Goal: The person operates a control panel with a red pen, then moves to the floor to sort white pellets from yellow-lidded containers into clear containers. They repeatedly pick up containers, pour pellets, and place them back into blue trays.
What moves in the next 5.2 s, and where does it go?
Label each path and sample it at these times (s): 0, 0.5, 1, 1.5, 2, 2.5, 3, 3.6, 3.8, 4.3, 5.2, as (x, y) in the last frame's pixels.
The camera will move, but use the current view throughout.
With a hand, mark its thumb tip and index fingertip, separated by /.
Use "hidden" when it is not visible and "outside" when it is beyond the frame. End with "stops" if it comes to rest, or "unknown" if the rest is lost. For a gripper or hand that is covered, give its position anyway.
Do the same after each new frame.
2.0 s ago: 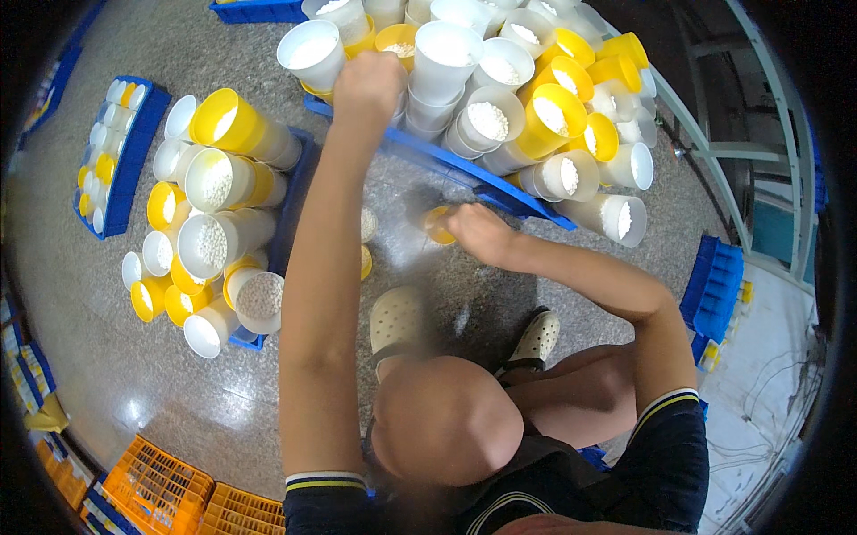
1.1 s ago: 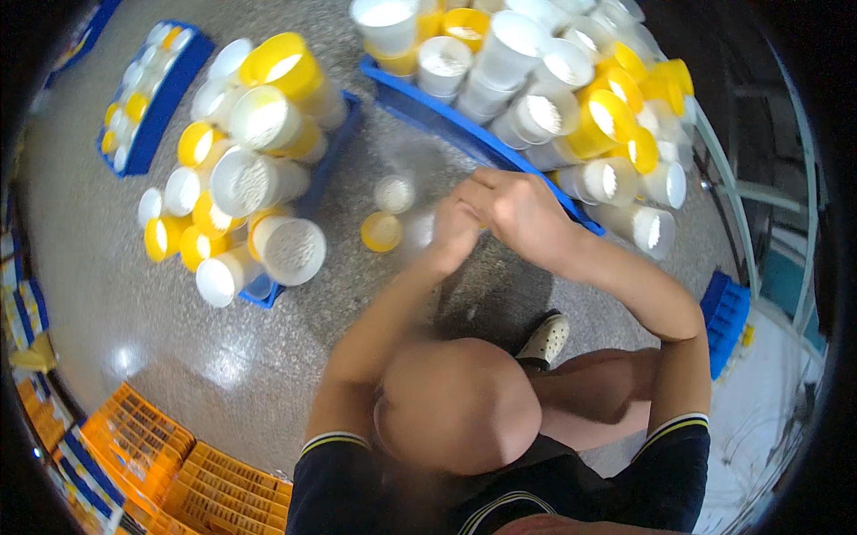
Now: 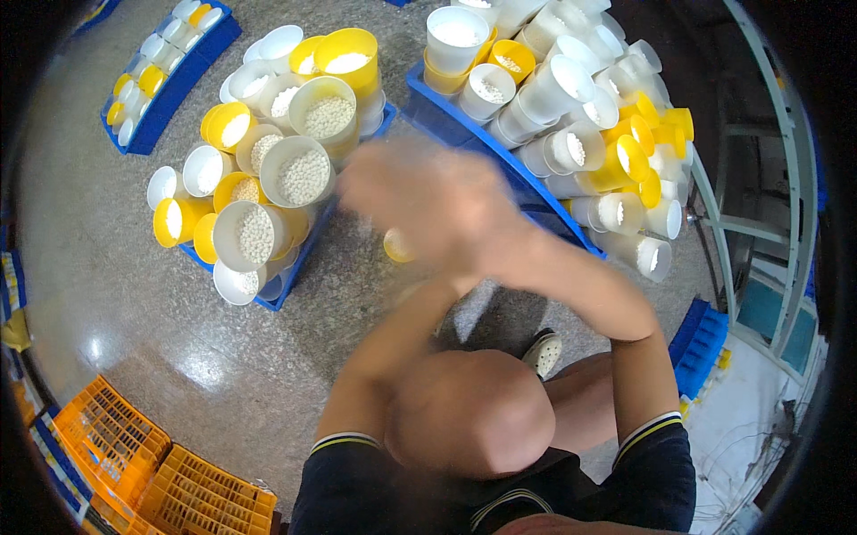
yellow cup of white pellets: (510, 60) (510, 60) (510, 60) (517, 56) (415, 195) (414, 209) (429, 214) (420, 214) stops
translucent cup of white pellets: (487, 88) (487, 88) (487, 88) (459, 157) (420, 255) (410, 254) stops
left hand: (508, 231)/(509, 229) (499, 253)/(498, 245) (459, 192)/(466, 176) (502, 71)/(505, 71) (404, 240)/(413, 220) (405, 244)/(405, 238) (415, 236)/(423, 228) (490, 102)/(485, 106) (498, 95)/(495, 89) (473, 105)/(471, 106) (496, 234)/(501, 231)
right hand: (380, 201)/(362, 179) (475, 72)/(481, 76) (511, 225)/(500, 218) (550, 250)/(524, 228) (521, 155)/(507, 143) (479, 80)/(479, 79) (486, 67)/(483, 67) (488, 60)/(486, 60) (479, 55)/(477, 53) (517, 226)/(513, 219) (524, 178)/(513, 155)

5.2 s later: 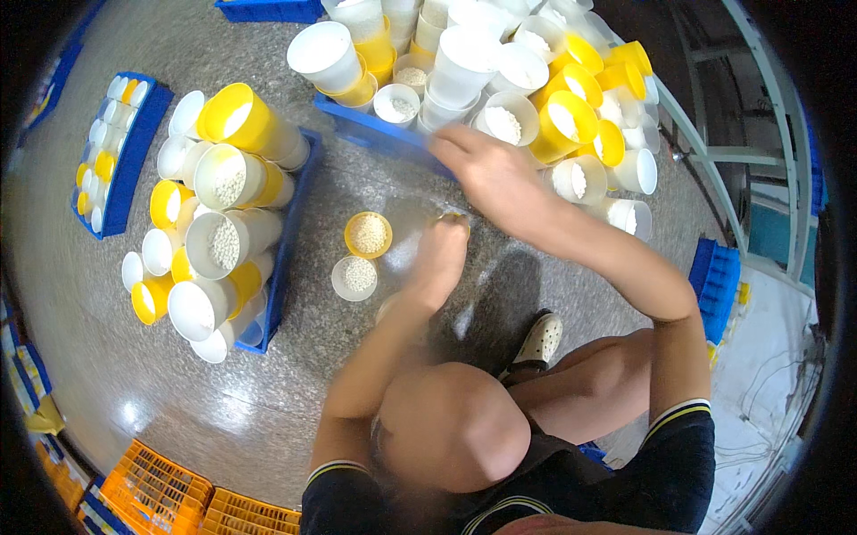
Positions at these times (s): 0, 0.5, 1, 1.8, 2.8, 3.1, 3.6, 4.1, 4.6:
stack of translucent pellet cups: (411, 78) (390, 127) (367, 192) (380, 225) (385, 223) stops
stack of white pellet cups: (396, 104) (389, 168) (382, 249) hidden hidden hidden hidden hidden hidden
left hand: (456, 231)/(462, 226) (474, 233)/(469, 233) (364, 307)/(330, 291) (410, 267)/(399, 229) (405, 258)/(403, 228) stops
right hand: (457, 171)/(438, 151) (397, 88)/(400, 89) (427, 208)/(415, 199) (390, 97)/(393, 98) (411, 68)/(410, 72) (400, 117)/(401, 117) (454, 203)/(451, 204) (398, 104)/(400, 103) (403, 109)/(406, 108)

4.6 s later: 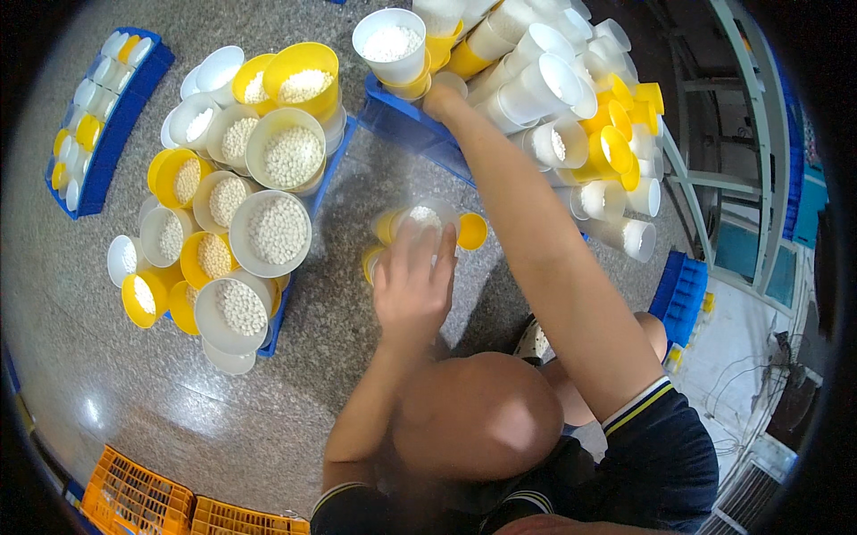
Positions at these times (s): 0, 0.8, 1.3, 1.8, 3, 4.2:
yellow cup of white pellets: (387, 226) (387, 226) (387, 226) (387, 226) (473, 185) hidden
stack of translucent pellet cups: (428, 221) (429, 220) (426, 220) (422, 223) (558, 168) (474, 65)
stack of white pellet cups: hidden hidden hidden (397, 277) (477, 313) (400, 122)
yellow cup of white pellets: (371, 263) (371, 263) (371, 263) (371, 263) hidden (452, 107)
left hand: (445, 258)/(449, 228) (446, 264)/(447, 226) (449, 269)/(444, 228) (397, 316)/(351, 259) (430, 295)/(410, 248) (471, 124)/(430, 94)
right hand: (424, 107)/(424, 105) (470, 170)/(467, 167) (487, 223)/(483, 218) (436, 224)/(406, 171) (470, 179)/(424, 173) (447, 81)/(440, 68)

